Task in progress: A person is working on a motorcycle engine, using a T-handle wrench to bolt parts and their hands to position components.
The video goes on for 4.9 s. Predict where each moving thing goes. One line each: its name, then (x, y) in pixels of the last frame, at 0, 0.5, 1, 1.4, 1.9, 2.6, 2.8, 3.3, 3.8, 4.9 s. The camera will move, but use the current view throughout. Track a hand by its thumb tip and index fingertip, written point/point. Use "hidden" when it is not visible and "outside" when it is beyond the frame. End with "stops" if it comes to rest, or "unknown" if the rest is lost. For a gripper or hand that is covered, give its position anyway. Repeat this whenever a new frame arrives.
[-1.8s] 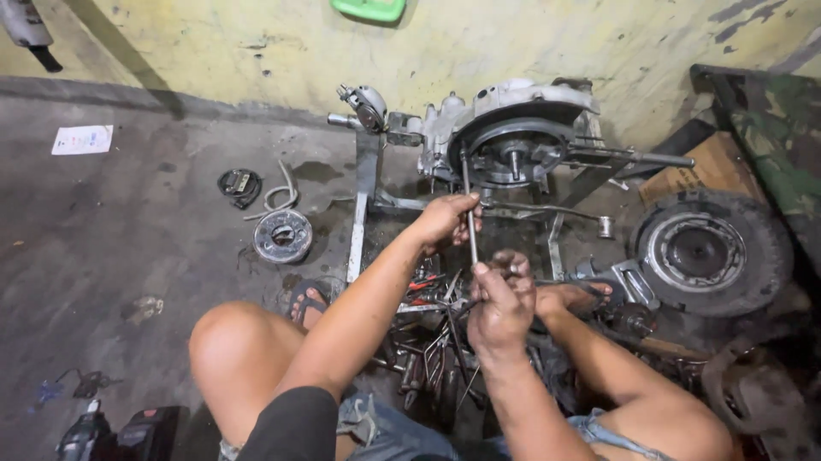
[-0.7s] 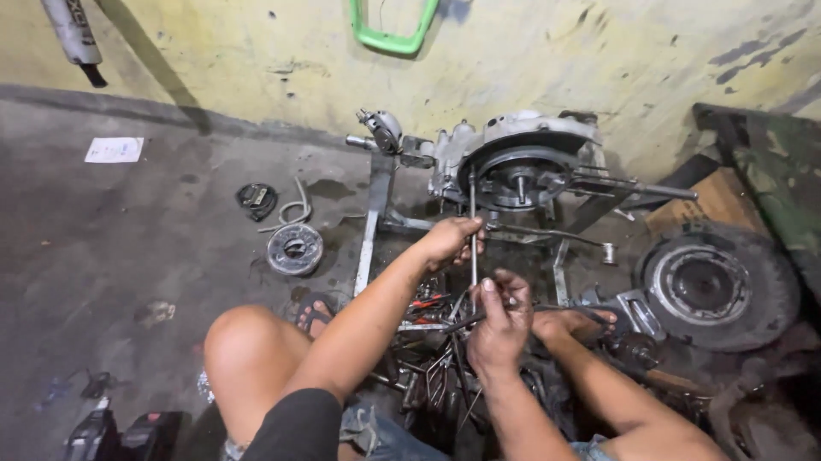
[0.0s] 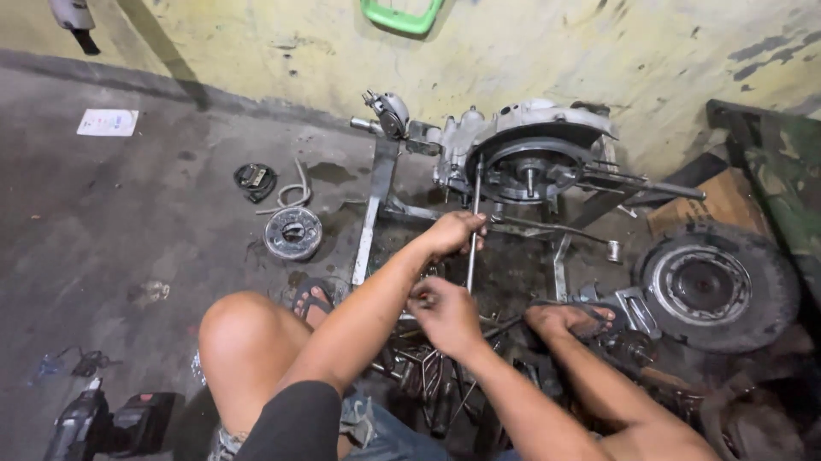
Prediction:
right hand: (405, 305)/(407, 296) (461, 324)/(442, 292) (454, 314)/(439, 281) (470, 287)/(492, 271) (474, 328)/(477, 276) (457, 321)/(477, 278) (457, 306)/(486, 279) (466, 327)/(451, 290) (441, 329)/(450, 330) (411, 365)/(415, 358)

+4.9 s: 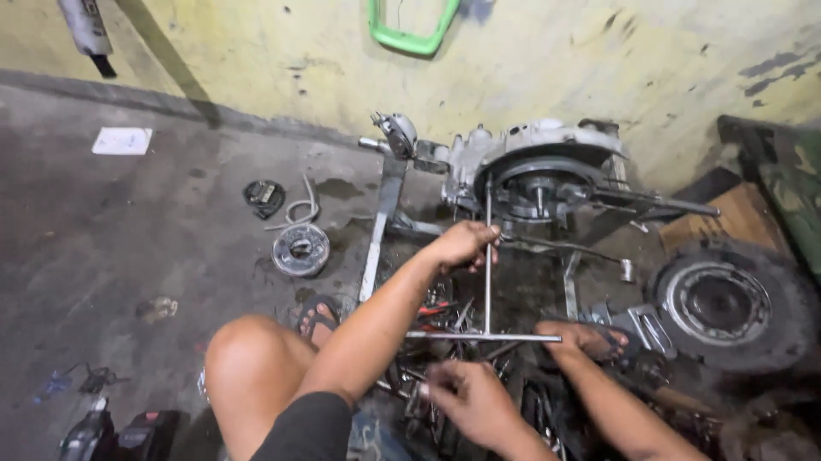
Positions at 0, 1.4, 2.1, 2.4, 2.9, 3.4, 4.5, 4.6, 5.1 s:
steel T-handle socket wrench: (489, 260) (488, 263) (485, 261) (485, 260) (487, 260) (488, 258) (469, 262) stops
left hand: (498, 227)/(495, 244) (498, 230)/(494, 245) (493, 234)/(496, 245) (489, 227)/(500, 235) (494, 230)/(498, 238) (490, 216)/(492, 221) (455, 184)/(466, 163) (454, 184)/(468, 162) (471, 202)/(464, 158)
right hand: (423, 389)/(427, 382) (455, 316)/(484, 296) (462, 322)/(486, 295) (469, 325)/(485, 286) (467, 312)/(490, 279) (474, 314)/(491, 286) (467, 317)/(469, 296) (462, 318)/(465, 294) (468, 313)/(457, 301)

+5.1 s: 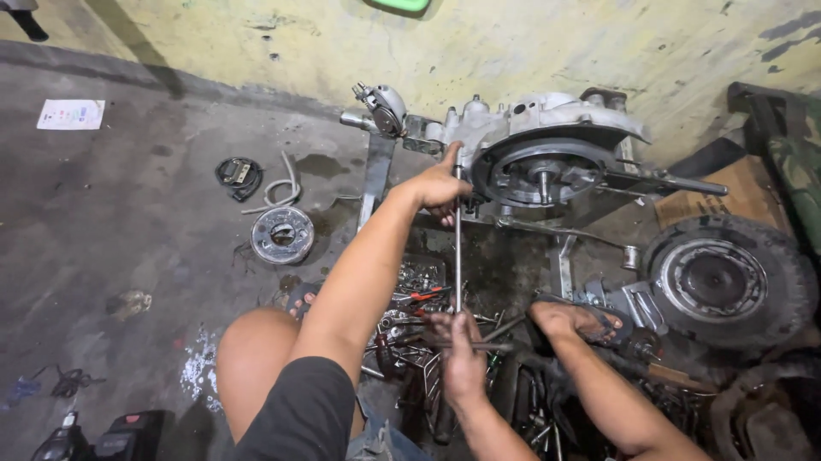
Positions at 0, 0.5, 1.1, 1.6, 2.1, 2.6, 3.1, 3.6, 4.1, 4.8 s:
left hand: (465, 193)/(457, 139) (463, 195)/(448, 143) (463, 194)/(451, 146) (460, 189)/(449, 147) (462, 190)/(449, 145) (460, 189)/(447, 146) (463, 192)/(449, 147) (462, 192)/(448, 146) (465, 192)/(445, 152) (469, 195)/(451, 155)
right hand: (462, 317)/(449, 301) (431, 373)/(440, 367) (467, 317)/(449, 321) (472, 333)/(431, 333) (435, 349)/(471, 302) (453, 330)/(441, 323) (457, 343)/(444, 293) (436, 328)/(455, 300) (428, 378)/(437, 378) (476, 327)/(474, 297)

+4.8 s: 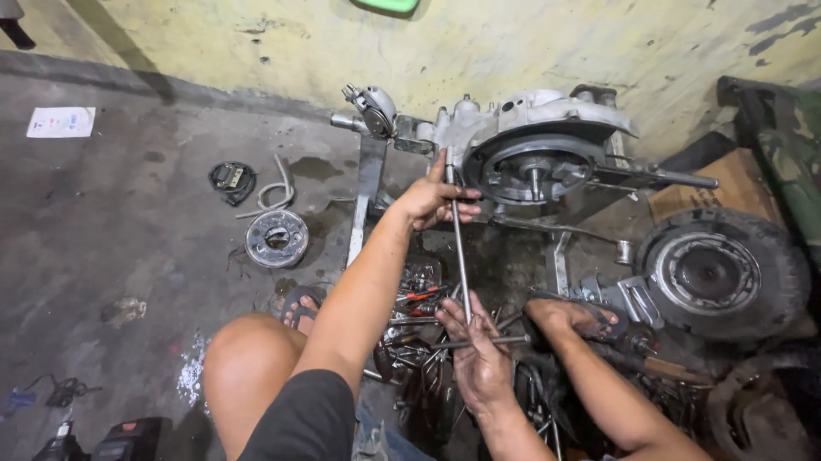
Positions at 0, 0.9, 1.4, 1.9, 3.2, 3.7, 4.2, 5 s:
steel T-handle socket wrench: (460, 257) (462, 259) (460, 255) (460, 253) (445, 249) (454, 255) stops
right hand: (471, 324)/(469, 294) (438, 354)/(430, 344) (431, 352)/(434, 346) (442, 341)/(437, 337) (443, 309)/(432, 311) (492, 307)/(444, 308) (442, 325)/(484, 279) (448, 304)/(424, 290)

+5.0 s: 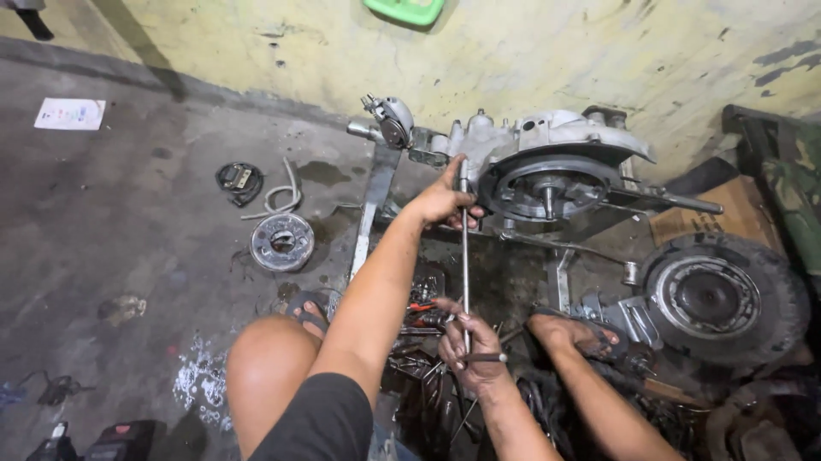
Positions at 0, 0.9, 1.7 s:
right hand: (460, 319)/(436, 303) (509, 339)/(516, 341) (443, 351)/(459, 354)

